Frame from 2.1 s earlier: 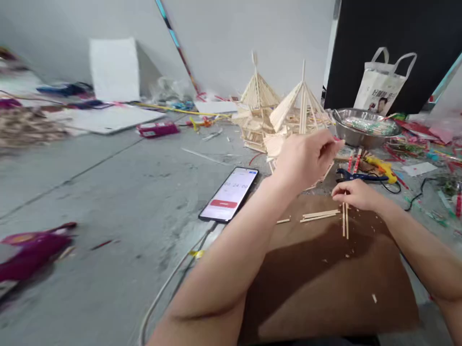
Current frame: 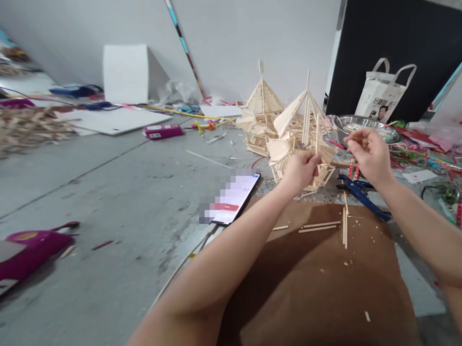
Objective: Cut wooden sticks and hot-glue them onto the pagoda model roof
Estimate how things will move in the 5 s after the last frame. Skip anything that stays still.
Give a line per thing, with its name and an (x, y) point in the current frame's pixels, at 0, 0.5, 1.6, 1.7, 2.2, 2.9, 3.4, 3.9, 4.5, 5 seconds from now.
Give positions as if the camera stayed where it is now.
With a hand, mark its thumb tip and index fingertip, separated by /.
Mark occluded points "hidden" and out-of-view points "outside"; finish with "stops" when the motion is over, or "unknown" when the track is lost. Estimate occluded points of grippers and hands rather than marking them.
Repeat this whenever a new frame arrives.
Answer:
thin wooden stick: (317, 140) (312, 129) (307, 123) (307, 124) (307, 124) (308, 124) (307, 124) stops
left hand: (318, 157)/(320, 167) (314, 151)/(315, 159) (299, 144)/(302, 154) (299, 143)/(302, 153) (301, 142)/(305, 150) (303, 142)/(305, 150) (303, 140)/(301, 146) stops
right hand: (348, 142)/(352, 138) (316, 119)/(321, 111) (315, 100)/(315, 101) (311, 101)/(309, 102) (310, 122)/(300, 117) (313, 124)/(301, 117) (311, 124)/(296, 109) (310, 125)/(296, 113) (310, 125)/(295, 112) (343, 130)/(327, 113)

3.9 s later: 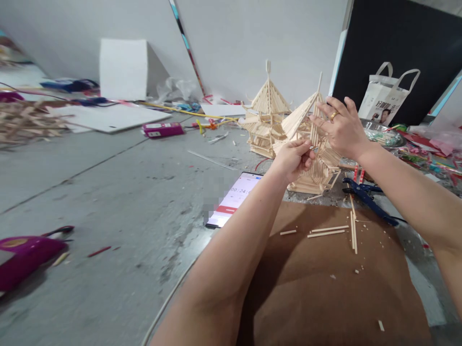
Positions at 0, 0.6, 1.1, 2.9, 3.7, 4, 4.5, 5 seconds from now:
yellow hot glue gun: hidden hidden hidden (373, 126) (345, 128) stops
thin wooden stick: (317, 126) (317, 125) (314, 126) (308, 123) stops
right hand: (320, 127)/(306, 115) (320, 127)/(305, 114) (353, 133)/(338, 116) (357, 142)/(367, 148) (331, 141)/(342, 144) (332, 141)/(342, 144) (332, 140)/(342, 143) (334, 140)/(348, 146)

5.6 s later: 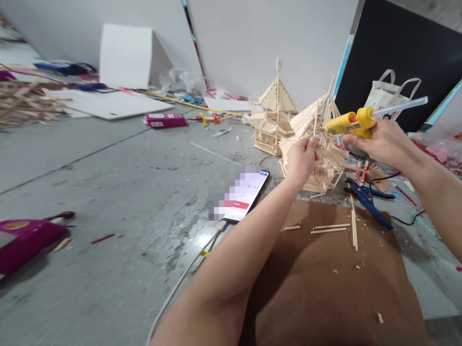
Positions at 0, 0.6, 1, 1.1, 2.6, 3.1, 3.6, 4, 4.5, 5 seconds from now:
yellow hot glue gun: (354, 123) (357, 111) (359, 101) (358, 101) (361, 100) (356, 113) (358, 110) (354, 120) stops
right hand: (342, 137)/(350, 140) (342, 125)/(352, 127) (344, 118)/(353, 116) (344, 118)/(353, 116) (345, 117)/(355, 120) (342, 130)/(357, 135) (343, 126)/(356, 130) (342, 135)/(354, 139) stops

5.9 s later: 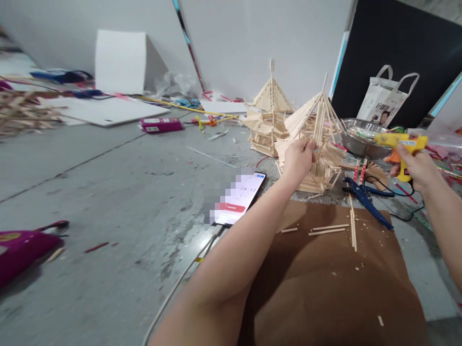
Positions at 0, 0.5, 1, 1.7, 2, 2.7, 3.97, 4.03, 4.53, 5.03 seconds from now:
yellow hot glue gun: (401, 148) (394, 168) (390, 179) hidden hidden hidden hidden hidden hidden hidden

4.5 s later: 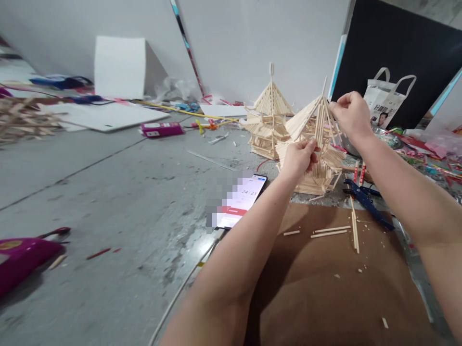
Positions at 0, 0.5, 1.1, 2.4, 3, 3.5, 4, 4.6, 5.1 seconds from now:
left hand: (314, 141)/(318, 152) (314, 140)/(319, 151) (315, 140)/(319, 152) (312, 141)/(314, 151) (314, 142)/(317, 151) (315, 142)/(318, 152) (313, 138)/(316, 151) (306, 138)/(306, 140) (379, 225)/(367, 226)

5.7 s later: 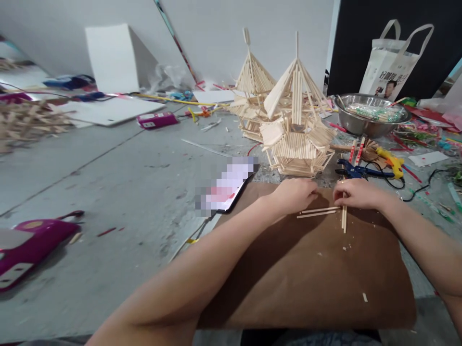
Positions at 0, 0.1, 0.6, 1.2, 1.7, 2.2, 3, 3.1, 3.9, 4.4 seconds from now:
thin wooden stick: (320, 210) (320, 210) (328, 202) (330, 163) (288, 105) (289, 99) (290, 102) (290, 101) (288, 104) (346, 152)
left hand: (315, 194)/(312, 198) (316, 197)/(313, 200) (322, 206)/(318, 207) (317, 176)/(315, 187) (286, 128)/(290, 139) (290, 126)/(294, 135) (293, 125)/(293, 130) (294, 126)/(292, 131) (292, 131)/(292, 135) (323, 176)/(322, 181)
right hand: (336, 202)/(336, 202) (336, 206)/(336, 207) (335, 197)/(335, 201) (352, 162)/(353, 154) (349, 165)/(348, 162) (333, 108)/(327, 103) (298, 104)/(284, 90) (299, 104)/(283, 91) (304, 105)/(288, 86) (352, 157)/(345, 147)

